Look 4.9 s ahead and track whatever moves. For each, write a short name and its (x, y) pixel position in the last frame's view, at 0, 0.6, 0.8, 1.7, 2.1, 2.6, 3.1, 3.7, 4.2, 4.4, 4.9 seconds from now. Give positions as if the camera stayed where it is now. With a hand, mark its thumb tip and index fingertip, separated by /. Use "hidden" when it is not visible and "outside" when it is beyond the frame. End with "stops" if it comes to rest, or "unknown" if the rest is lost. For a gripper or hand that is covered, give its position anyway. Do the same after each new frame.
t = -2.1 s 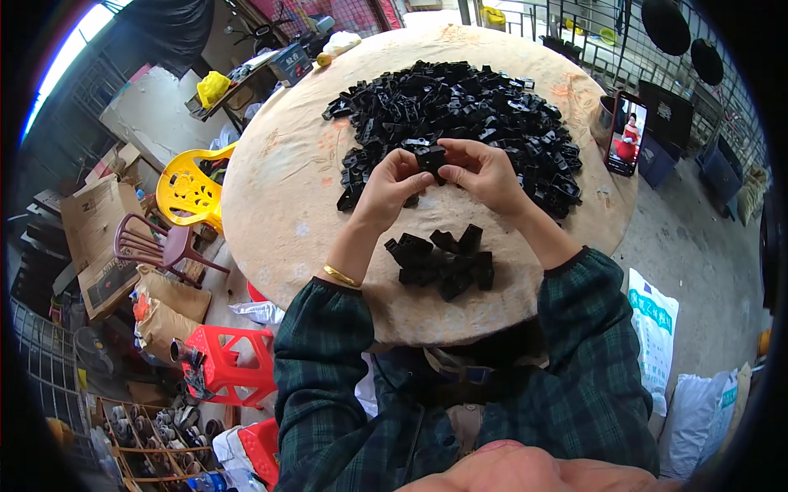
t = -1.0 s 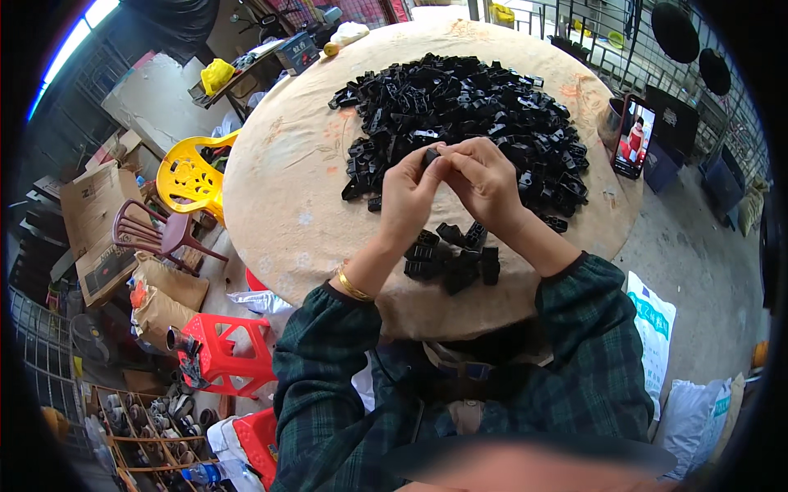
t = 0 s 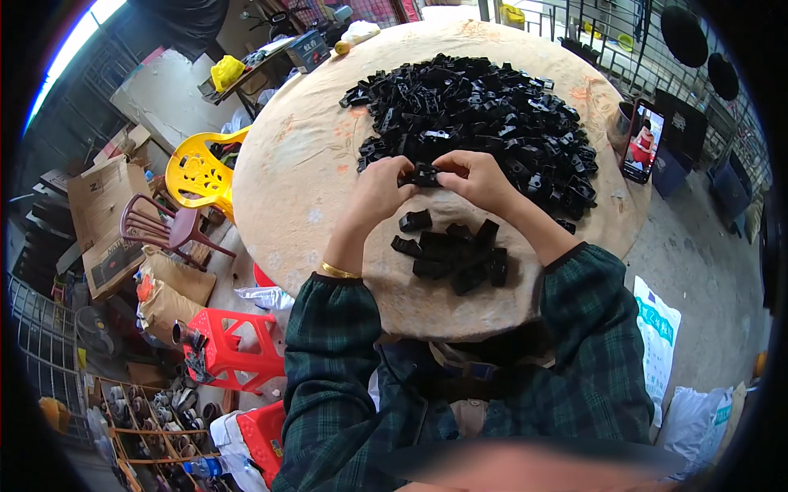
black plastic clip: (424, 176) (442, 158) (441, 163) (439, 153) (428, 219) stops
black plastic clip: hidden hidden hidden hidden hidden (445, 189) (438, 163) (435, 148) (434, 152) (436, 148) (441, 206)
left hand: (410, 192)/(406, 175) (435, 162)/(435, 146) (430, 159)/(432, 147) (425, 150)/(428, 134) (421, 193)/(423, 186) (368, 179)/(376, 158) (404, 166)/(402, 152) (430, 163)/(430, 144) (434, 156)/(437, 144) (429, 152)/(434, 140) (379, 195)/(368, 185)
right hand: (439, 179)/(434, 168) (453, 158)/(441, 154) (446, 166)/(439, 153) (444, 155)/(442, 147) (435, 178)/(427, 165) (449, 195)/(440, 181) (448, 176)/(439, 152) (449, 163)/(439, 138) (446, 169)/(437, 148) (448, 169)/(438, 148) (421, 186)/(416, 181)

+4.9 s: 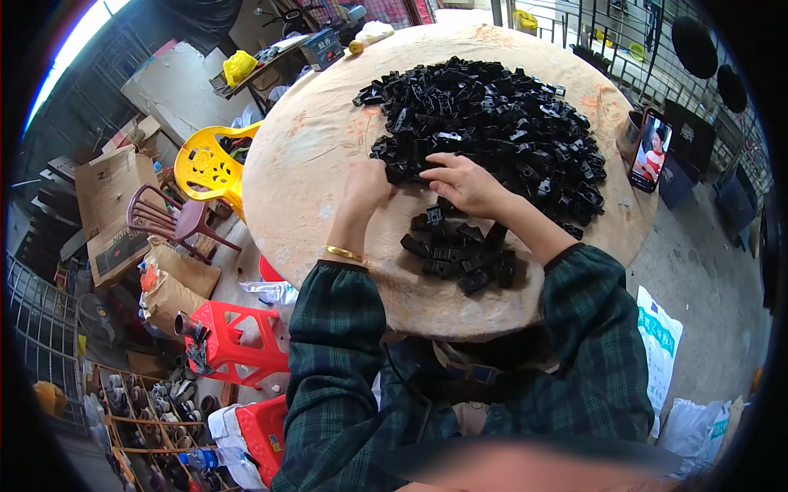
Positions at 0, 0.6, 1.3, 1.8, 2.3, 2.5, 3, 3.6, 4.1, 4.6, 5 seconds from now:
black plastic clip: hidden hidden (487, 137) (493, 131) (458, 146) (457, 147) (460, 146) (448, 163) (483, 217) stops
left hand: (391, 194)/(380, 184) (374, 162)/(370, 151) (384, 159)/(390, 149) (462, 175)/(472, 159) (455, 161)/(449, 145) (454, 162)/(450, 145) (459, 159)/(455, 139) (452, 174)/(452, 153) (449, 193)/(447, 192) (441, 173)/(433, 157) (453, 161)/(451, 146)
right hand: (434, 186)/(428, 181) (458, 176)/(459, 161) (484, 145)/(488, 127) (494, 141)/(495, 119) (469, 161)/(463, 136) (468, 161)/(462, 136) (472, 163)/(468, 135) (508, 123)/(506, 115) (482, 178)/(480, 173) (469, 155)/(463, 141) (466, 157)/(469, 145)

